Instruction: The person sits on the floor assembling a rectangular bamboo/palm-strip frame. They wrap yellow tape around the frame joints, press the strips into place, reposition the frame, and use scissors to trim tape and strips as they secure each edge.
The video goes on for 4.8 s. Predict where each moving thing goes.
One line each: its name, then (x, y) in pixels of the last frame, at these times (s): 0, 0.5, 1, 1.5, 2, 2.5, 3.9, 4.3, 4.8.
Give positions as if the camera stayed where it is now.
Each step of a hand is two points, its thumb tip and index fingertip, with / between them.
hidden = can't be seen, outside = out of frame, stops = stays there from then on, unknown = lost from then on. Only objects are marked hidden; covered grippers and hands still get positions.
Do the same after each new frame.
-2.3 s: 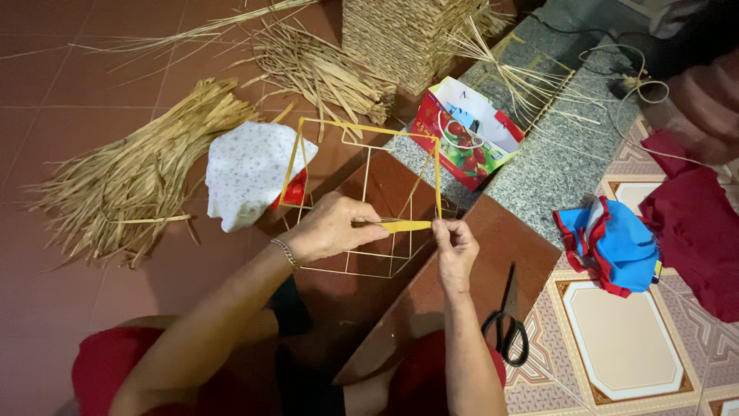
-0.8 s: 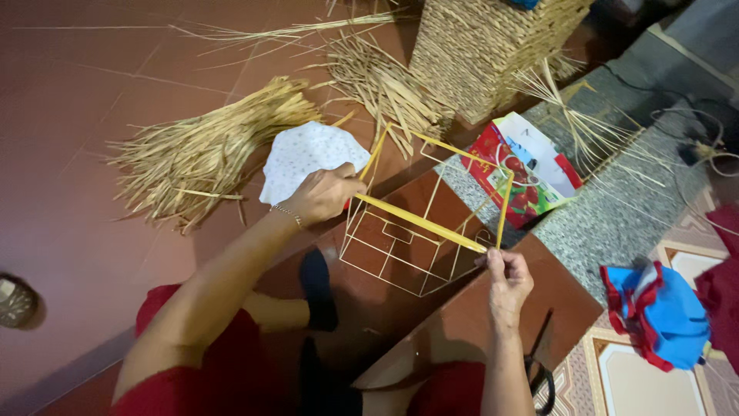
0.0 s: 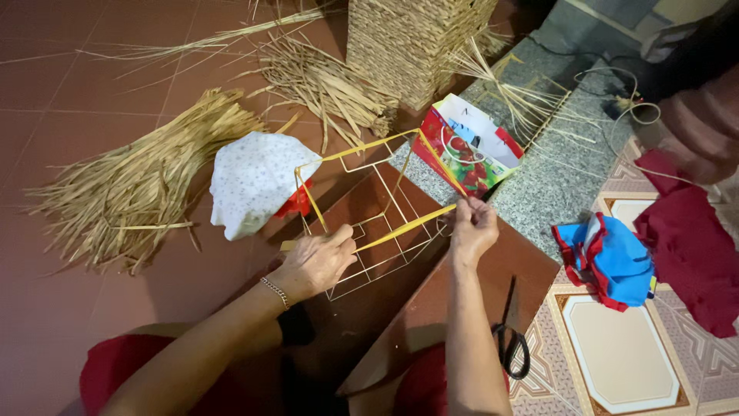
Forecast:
roll of yellow tape: (291, 246) (291, 246) (290, 248) (289, 250) (284, 253) (288, 253) (293, 251) (321, 263) (327, 283)
left hand: (355, 261)/(342, 255) (354, 259)/(343, 255) (355, 264)/(341, 260) (353, 264)/(339, 261) (351, 262)/(339, 257) (349, 260)/(340, 260) (356, 256)/(346, 253) (330, 277)/(323, 239) (322, 274)/(320, 275)
right hand: (461, 200)/(470, 199) (417, 218)/(418, 206) (417, 230)/(419, 231) (446, 218)/(453, 223) (397, 237)/(404, 233) (397, 247)/(380, 230) (394, 254)/(381, 223) (345, 257)/(347, 249) (346, 255)/(348, 249)

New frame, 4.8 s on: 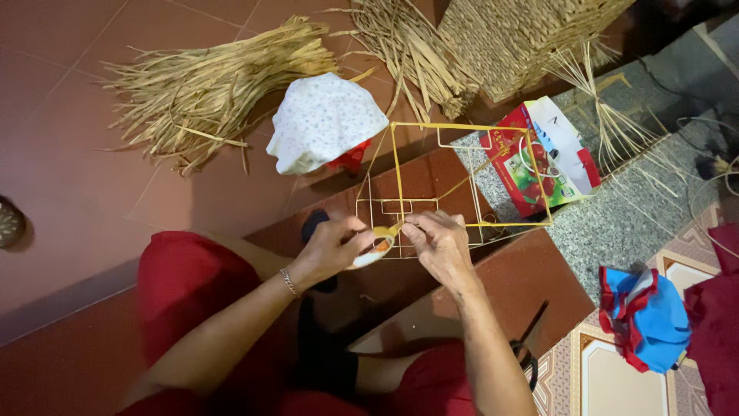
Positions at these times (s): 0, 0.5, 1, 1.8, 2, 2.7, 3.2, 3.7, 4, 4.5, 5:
rectangular wire basket frame: (448, 188) (451, 187) (420, 175) (410, 197) (409, 198) (425, 201) (429, 195) (426, 196) (426, 195) (420, 198) (415, 194)
roll of yellow tape: (372, 246) (388, 238) (444, 217) (423, 234) (384, 225) (309, 214) hidden hidden hidden (285, 201) (291, 220)
left hand: (371, 237)/(367, 237) (381, 242)/(369, 252) (415, 208)/(423, 217) (427, 225)/(419, 232) (388, 213)/(376, 222) (329, 206)/(316, 202) (334, 204)/(313, 202) (331, 201)/(316, 199) (323, 209)/(332, 204) (330, 215)/(329, 214) (342, 234)/(338, 230)
right hand: (404, 227)/(406, 222) (406, 209)/(408, 210) (515, 205)/(511, 200) (499, 237)/(496, 234) (499, 238)/(497, 235) (513, 235)/(510, 234) (516, 235)/(514, 234) (514, 233)/(513, 232) (523, 232)/(523, 249) (472, 229)/(478, 237) (441, 217)/(447, 222)

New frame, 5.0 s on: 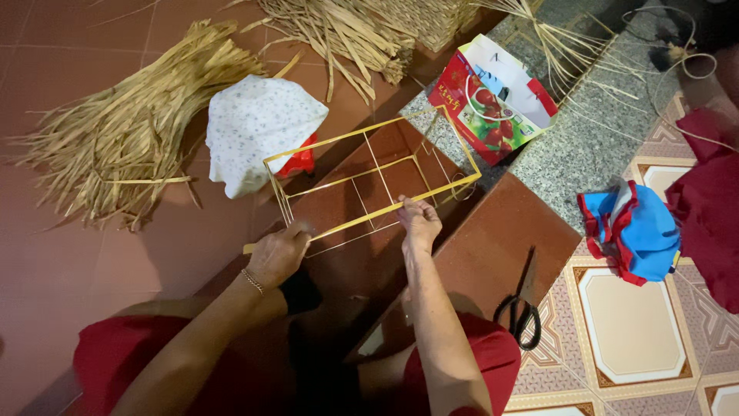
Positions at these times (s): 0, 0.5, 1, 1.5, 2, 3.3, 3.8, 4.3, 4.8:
roll of yellow tape: (252, 248) (263, 262) (264, 262) (263, 262) (263, 264) (258, 270) (261, 267) (263, 267) (269, 270)
left hand: (310, 245)/(304, 242) (321, 260)/(311, 255) (323, 259)/(322, 255) (324, 253)/(314, 254) (323, 256)/(321, 251) (317, 258)/(311, 260) (324, 255)/(314, 255) stops
right hand: (407, 195)/(414, 198) (387, 205)/(398, 201) (384, 207)/(397, 201) (361, 219)/(358, 224) (341, 228)/(340, 240) (449, 177)/(462, 178) (453, 174)/(473, 157) (435, 181)/(429, 184) (405, 199)/(409, 209)

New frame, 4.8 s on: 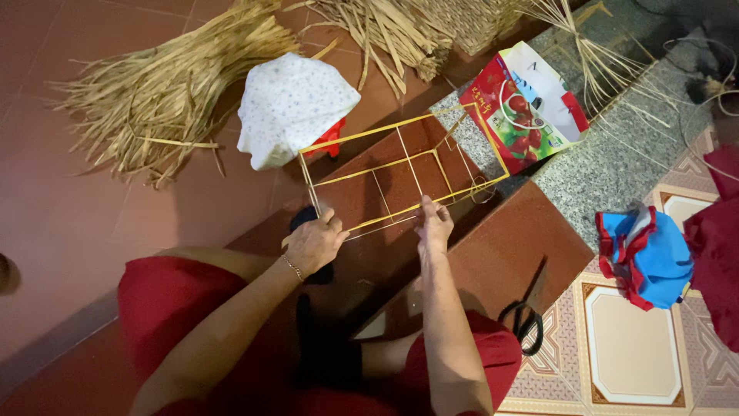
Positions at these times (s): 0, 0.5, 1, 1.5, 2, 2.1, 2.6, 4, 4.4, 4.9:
rectangular wire basket frame: (402, 171) (402, 168) (402, 168) (404, 168) (404, 155) (410, 143) (402, 155) (411, 168) stops
roll of yellow tape: (286, 243) (304, 248) (323, 254) (327, 251) (336, 232) (349, 212) (439, 205) hidden hidden (278, 159)
left hand: (346, 235)/(334, 231) (345, 240)/(337, 238) (328, 263)/(320, 247) (324, 248)/(317, 255) (319, 214)/(332, 242) (320, 199)/(340, 229) (417, 195)/(429, 208) (324, 167)/(301, 165) (332, 168)/(315, 158) (352, 190)/(336, 181)
right hand: (425, 193)/(428, 203) (420, 190)/(431, 190) (349, 236)/(350, 232) (341, 240)/(341, 233) (361, 194)/(363, 192) (391, 167)/(390, 170) (494, 194)/(481, 193) (492, 213)/(486, 205) (491, 213)/(486, 205) (430, 210)/(436, 203)

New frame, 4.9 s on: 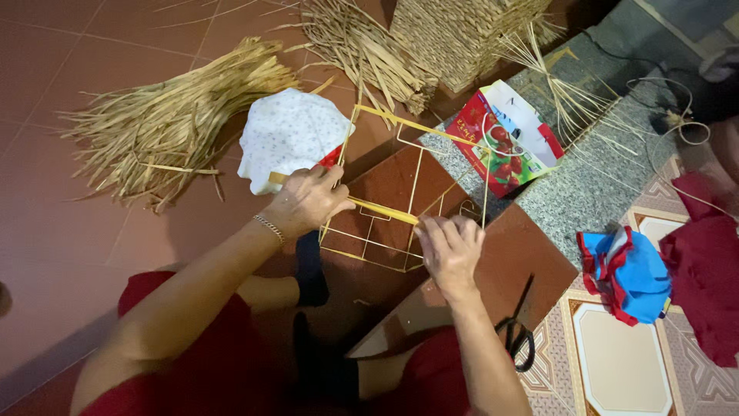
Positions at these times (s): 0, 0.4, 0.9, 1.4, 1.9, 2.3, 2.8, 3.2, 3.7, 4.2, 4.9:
rectangular wire basket frame: (404, 191) (403, 181) (409, 183) (410, 183) (410, 185) (410, 180) (410, 178) (412, 179) (428, 164) (367, 189) (382, 201)
roll of yellow tape: (281, 179) (282, 178) hidden hidden hidden (361, 217) (334, 227) (338, 246) (388, 191) (422, 221) (392, 239)
left hand: (349, 208)/(334, 200) (342, 204)/(340, 200) (372, 217)/(368, 212) (369, 217)/(368, 217) (370, 216)/(366, 215) (368, 225)/(369, 197) (327, 225)/(331, 214) (344, 235)/(341, 230) (367, 207)/(372, 208) (408, 219)/(416, 219) (392, 232)/(392, 236)
right hand: (421, 226)/(427, 220) (464, 209)/(469, 207) (461, 207)/(473, 190) (423, 212)/(428, 204) (420, 211)/(423, 205) (381, 216)/(385, 199) (364, 217)/(367, 212) (355, 218)/(367, 214) (454, 158)/(453, 161) (481, 195)/(479, 200) (481, 213)/(478, 214)

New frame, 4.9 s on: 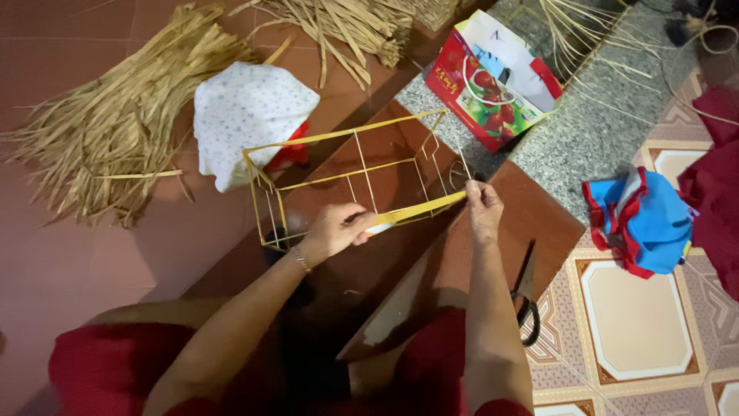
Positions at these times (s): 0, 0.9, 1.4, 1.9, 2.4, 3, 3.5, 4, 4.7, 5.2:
rectangular wire basket frame: (360, 179) (377, 172) (375, 173) (373, 173) (368, 176) (363, 181) (362, 180) (370, 175) (377, 177) (377, 173)
roll of yellow tape: (372, 225) (263, 254) (251, 256) (239, 257) (232, 238) (223, 241) (222, 241) (235, 242) (242, 239) (249, 244)
left hand: (370, 218)/(372, 221) (284, 239)/(267, 248) (282, 239)/(263, 233) (290, 239)/(292, 231) (287, 236)/(287, 232) (276, 242)/(280, 235) (278, 236)/(281, 231) (286, 237)/(290, 229) (301, 235)/(295, 233) (306, 232)/(302, 232)
right hand: (471, 178)/(468, 179) (486, 164)/(485, 174) (486, 165)/(485, 175) (445, 184)/(450, 183) (407, 203)/(402, 201) (423, 206)/(417, 202) (456, 194)/(458, 178) (375, 212)/(373, 202) (375, 213)/(366, 201) (485, 252)/(489, 244)

